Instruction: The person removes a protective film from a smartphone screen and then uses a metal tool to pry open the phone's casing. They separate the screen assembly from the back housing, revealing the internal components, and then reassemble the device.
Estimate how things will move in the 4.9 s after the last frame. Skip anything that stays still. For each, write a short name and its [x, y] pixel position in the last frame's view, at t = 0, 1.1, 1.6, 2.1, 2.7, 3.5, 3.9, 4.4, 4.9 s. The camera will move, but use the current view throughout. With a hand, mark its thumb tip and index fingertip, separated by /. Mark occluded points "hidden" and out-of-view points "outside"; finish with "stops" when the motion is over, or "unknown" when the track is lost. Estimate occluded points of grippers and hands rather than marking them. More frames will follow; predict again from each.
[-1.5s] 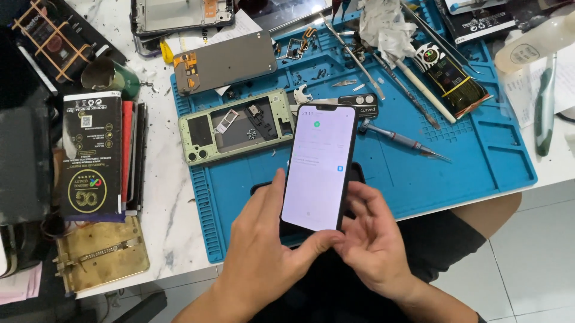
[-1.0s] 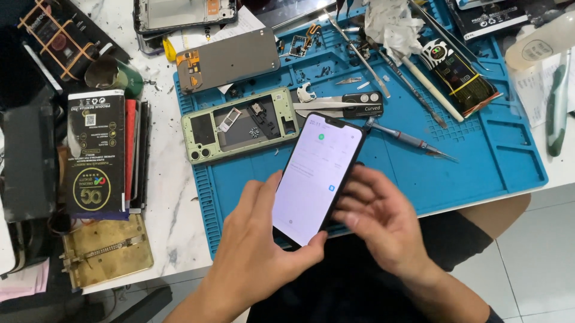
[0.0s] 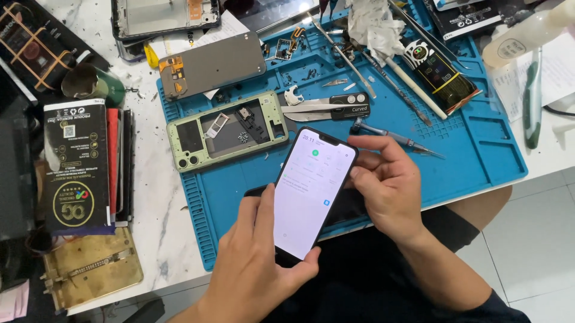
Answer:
smartphone body with screen and battery: [310, 196] [297, 189] [295, 191] [291, 189] [255, 165] [224, 145] [232, 156] [236, 156] [238, 150]
phone back housing: hidden hidden hidden hidden [276, 196] [269, 190] [265, 197] [254, 198] [254, 198]
left hand: [317, 254]/[273, 185] [277, 246]/[267, 173] [269, 241]/[269, 168] [263, 234]/[263, 165] [221, 184]/[236, 174] [175, 154]/[196, 164] [187, 160]/[205, 173] [202, 168]/[228, 165] [202, 180]/[234, 162]
right hand: [354, 166]/[351, 145] [360, 181]/[378, 169] [355, 185]/[370, 169] [354, 181]/[326, 133] [347, 188]/[321, 144] [348, 205]/[342, 149] [333, 229]/[340, 155] [314, 230]/[334, 145] [236, 252]/[230, 173]

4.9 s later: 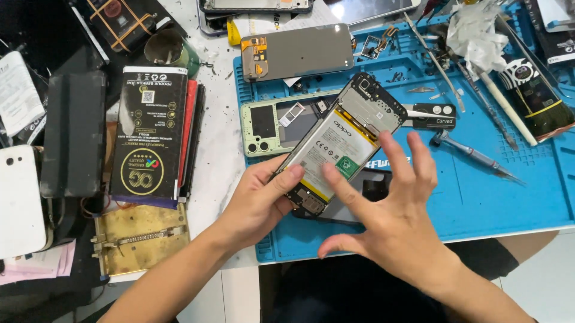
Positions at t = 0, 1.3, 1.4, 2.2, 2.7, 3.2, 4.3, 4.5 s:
smartphone body with screen and battery: [338, 146] [382, 215] [421, 197] [385, 152] [342, 87] [344, 102] [334, 120] [335, 120]
left hand: [300, 171]/[324, 158] [304, 185]/[332, 169] [270, 156]/[308, 147] [319, 132]/[357, 144] [300, 122]/[320, 109] [299, 131]/[341, 110] [292, 115]/[353, 128] [292, 117]/[354, 130]
right hand: [314, 251]/[329, 169] [405, 263]/[416, 177] [466, 241]/[437, 174] [463, 96]/[384, 146] [318, 164]/[407, 14] [394, 86]/[432, 9] [378, 115]/[371, 112] [378, 112]/[372, 112]

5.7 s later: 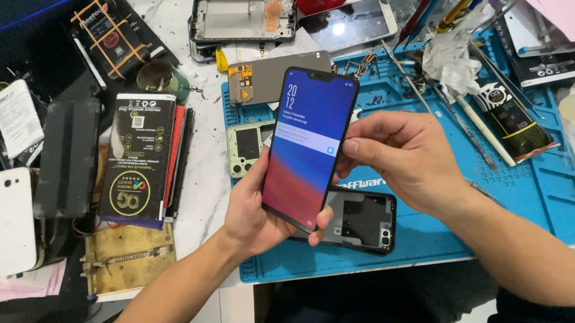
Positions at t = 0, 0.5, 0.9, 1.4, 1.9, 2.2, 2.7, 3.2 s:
smartphone body with screen and battery: [310, 149] [331, 181] [338, 227] [331, 219] [326, 221] [346, 226] outside outside
black phone case: hidden hidden hidden [277, 207] [302, 185] [324, 188] hidden hidden
left hand: [268, 146]/[331, 161] [260, 153]/[310, 184] [258, 169]/[307, 198] [236, 145]/[260, 149] [251, 151]/[259, 146] [251, 151]/[247, 137] [264, 155]/[246, 141] [260, 157]/[240, 142]
right hand: [349, 146]/[339, 141] [397, 232]/[382, 110] [358, 258]/[352, 191] [344, 254]/[346, 194] [346, 258]/[341, 192] [359, 258]/[366, 199] outside outside

